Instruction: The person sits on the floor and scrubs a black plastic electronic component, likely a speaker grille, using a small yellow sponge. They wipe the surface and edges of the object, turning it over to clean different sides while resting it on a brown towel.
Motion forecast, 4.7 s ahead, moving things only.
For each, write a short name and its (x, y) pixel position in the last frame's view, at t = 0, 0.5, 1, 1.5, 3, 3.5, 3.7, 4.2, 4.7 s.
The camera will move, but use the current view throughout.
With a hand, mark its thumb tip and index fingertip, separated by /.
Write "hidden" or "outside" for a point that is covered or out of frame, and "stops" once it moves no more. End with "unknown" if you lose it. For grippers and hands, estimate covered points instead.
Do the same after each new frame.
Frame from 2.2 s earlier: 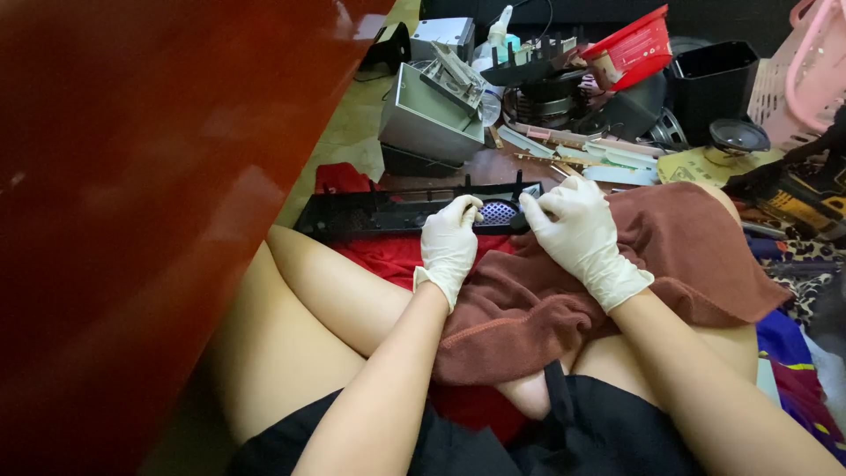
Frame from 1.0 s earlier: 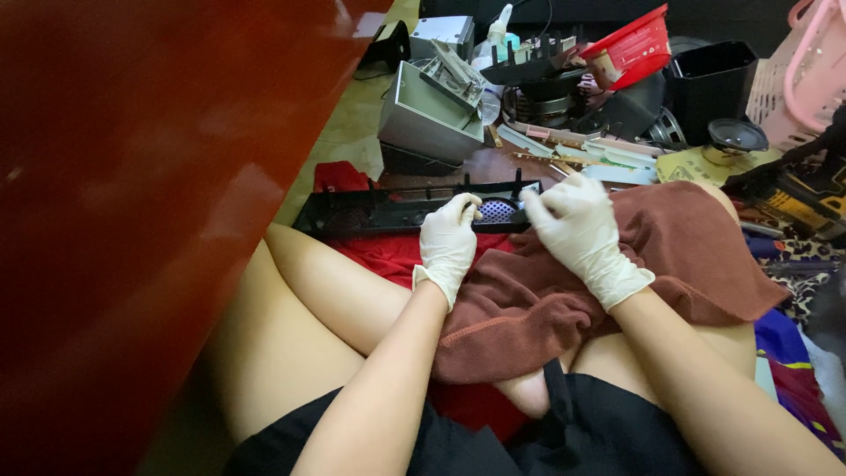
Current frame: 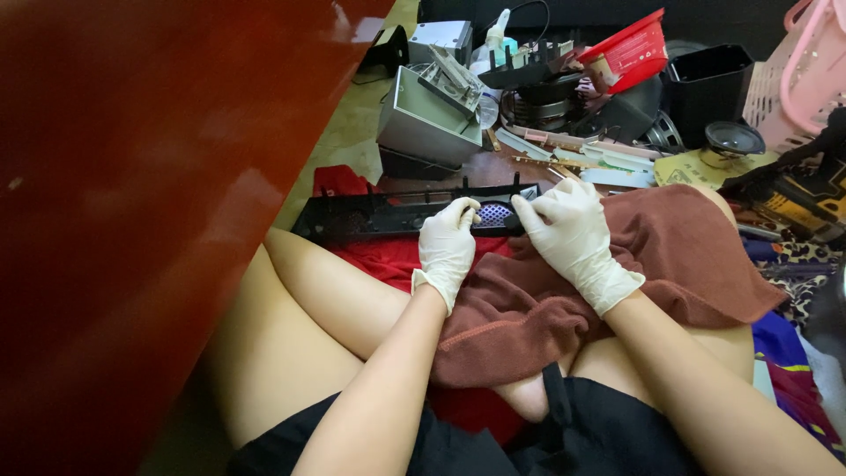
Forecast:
black plastic speaker grille panel: (416, 214) (415, 215) (415, 216) (420, 216) (443, 225) stops
small yellow sponge: hidden hidden hidden (538, 225) (572, 180) (535, 200) (533, 203) (545, 195) (555, 194)
left hand: (470, 214)/(480, 210) (471, 215)/(481, 209) (470, 215)/(479, 209) (460, 239)/(440, 214) (429, 213)/(420, 199) (457, 232)/(424, 185) (462, 247)/(426, 186) (449, 243)/(429, 191) (449, 241)/(430, 191)
right hand: (515, 197)/(533, 220) (541, 191)/(553, 215) (533, 202)/(530, 200) (547, 208)/(543, 203) (593, 175)/(590, 162) (543, 194)/(549, 179) (547, 191)/(550, 178) (560, 186)/(562, 176) (563, 188)/(565, 178)

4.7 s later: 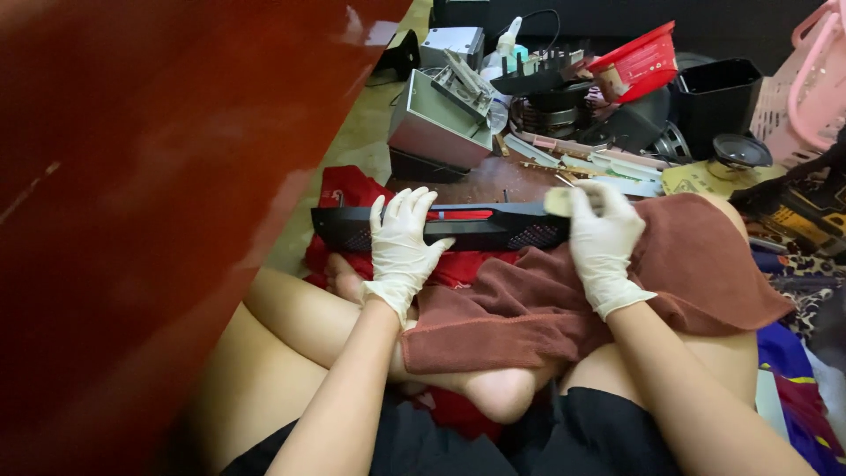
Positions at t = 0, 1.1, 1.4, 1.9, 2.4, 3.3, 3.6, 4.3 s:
small yellow sponge: (559, 201) (541, 206) (535, 210) (527, 214) (526, 214) (541, 208) (548, 206) (538, 213)
right hand: (568, 195)/(570, 185) (552, 198)/(554, 189) (550, 197)/(552, 189) (539, 203)/(539, 194) (539, 202)/(540, 193) (553, 201)/(555, 193) stops

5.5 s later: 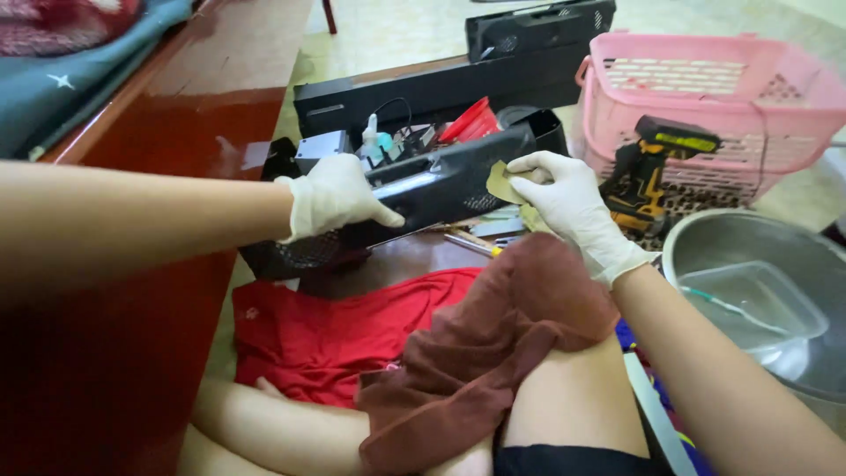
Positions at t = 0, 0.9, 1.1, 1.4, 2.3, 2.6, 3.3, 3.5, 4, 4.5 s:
black plastic speaker grille panel: (400, 201) (369, 238) (366, 244) (369, 244) (385, 239) (389, 266) (390, 269) (389, 272) (384, 272) (376, 272)
small yellow sponge: (504, 182) (483, 182) (481, 185) (483, 186) (514, 167) (494, 189) (494, 216) (473, 246) (481, 236) (486, 237)
left hand: (405, 223)/(364, 194) (403, 233)/(349, 222) (397, 240)/(347, 227) (390, 237)/(344, 218) (402, 240)/(363, 213) (396, 269)/(365, 246) (396, 270)/(367, 253) (397, 266)/(370, 246) (395, 265)/(366, 248) (395, 269)/(360, 252)
right hand: (516, 188)/(514, 167) (488, 186)/(483, 168) (489, 186)/(484, 168) (491, 186)/(487, 169) (527, 165)/(533, 145) (504, 187)/(510, 168) (500, 221)/(511, 188) (484, 245)/(499, 199) (490, 234)/(507, 191) (494, 233)/(508, 187)

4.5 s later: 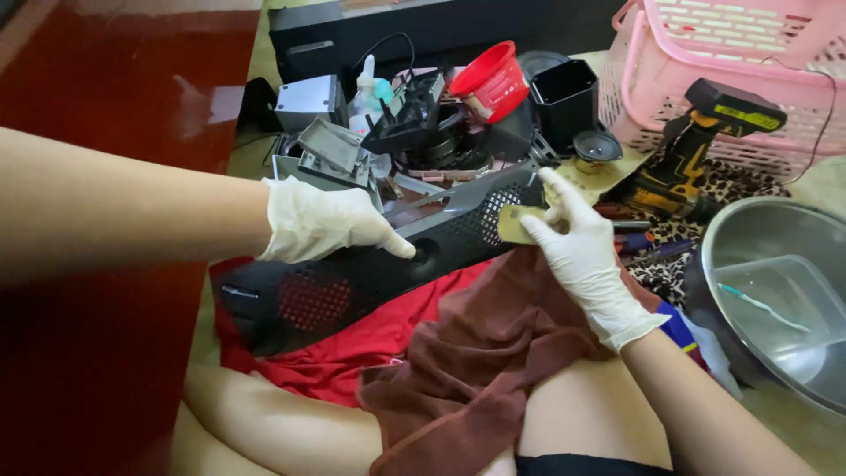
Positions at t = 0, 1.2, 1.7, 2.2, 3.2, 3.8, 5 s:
small yellow sponge: (517, 223) (542, 207) (542, 208) (520, 224) (537, 219) (526, 218) (507, 229)
left hand: (417, 258)/(381, 234) (418, 259)/(380, 245) (422, 263)/(383, 249) (404, 253)/(371, 236) (412, 259)/(381, 233) (413, 262)/(379, 227) (392, 263)/(362, 245)
right hand: (526, 220)/(546, 170) (549, 209)/(570, 163) (545, 207)/(563, 166) (521, 227)/(541, 179) (536, 220)/(563, 173) (523, 220)/(546, 166) (507, 232)/(524, 177)

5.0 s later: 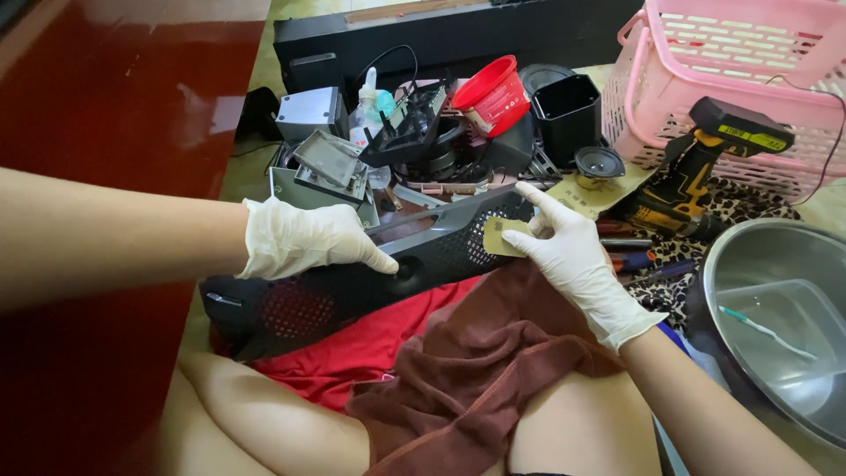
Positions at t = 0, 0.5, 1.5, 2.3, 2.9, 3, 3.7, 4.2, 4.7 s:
black plastic speaker grille panel: (383, 271) (380, 251) (337, 244) (404, 228) (404, 233) (403, 239) (410, 261) (441, 257) (450, 256)
small yellow sponge: (504, 237) (515, 210) (494, 204) (468, 208) (477, 218) (468, 226) (485, 225) (492, 233) (486, 249)
left hand: (390, 269)/(360, 252) (395, 241)/(342, 229) (360, 209)/(309, 205) (391, 190)/(390, 210) (369, 232)/(373, 227) (372, 223)/(373, 231) (394, 220)/(382, 222) (439, 220)/(417, 233) (436, 241)/(419, 254)
right hand: (504, 239)/(520, 186) (517, 216)/(535, 162) (499, 208)/(516, 151) (470, 211)/(501, 160) (473, 221)/(505, 171) (467, 227)/(497, 174) (487, 229)/(517, 175) (495, 235)/(510, 199) (491, 252)/(490, 235)

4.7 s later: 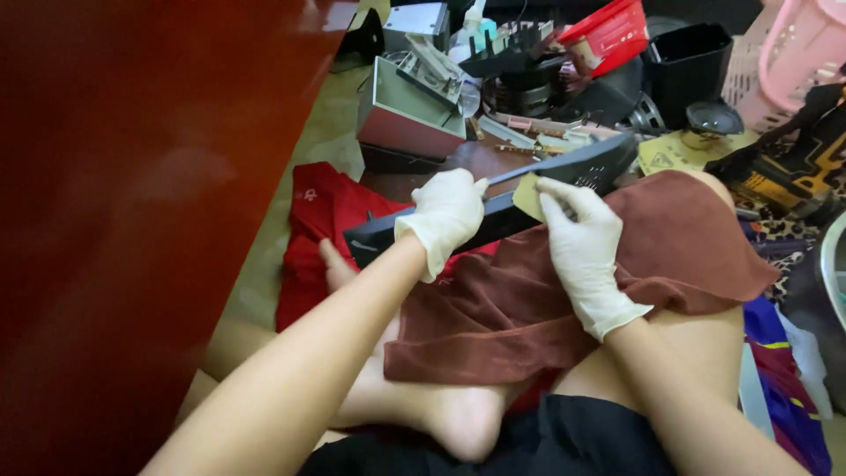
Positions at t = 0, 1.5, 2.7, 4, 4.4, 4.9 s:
black plastic speaker grille panel: (492, 204) (480, 221) (481, 217) (485, 220) (482, 219) (488, 222)
small yellow sponge: (530, 197) (475, 223) (495, 214) (513, 204) (500, 211) (503, 194)
left hand: (479, 185)/(460, 198) (440, 249)/(395, 227) (434, 242)/(390, 225) (430, 246)/(395, 227) (428, 247)/(394, 225) (366, 223)/(349, 212)
right hand: (535, 202)/(537, 183) (492, 236)/(481, 219) (490, 228)/(494, 216) (509, 216)/(506, 211) (495, 226)/(495, 218) (497, 215)/(497, 201)

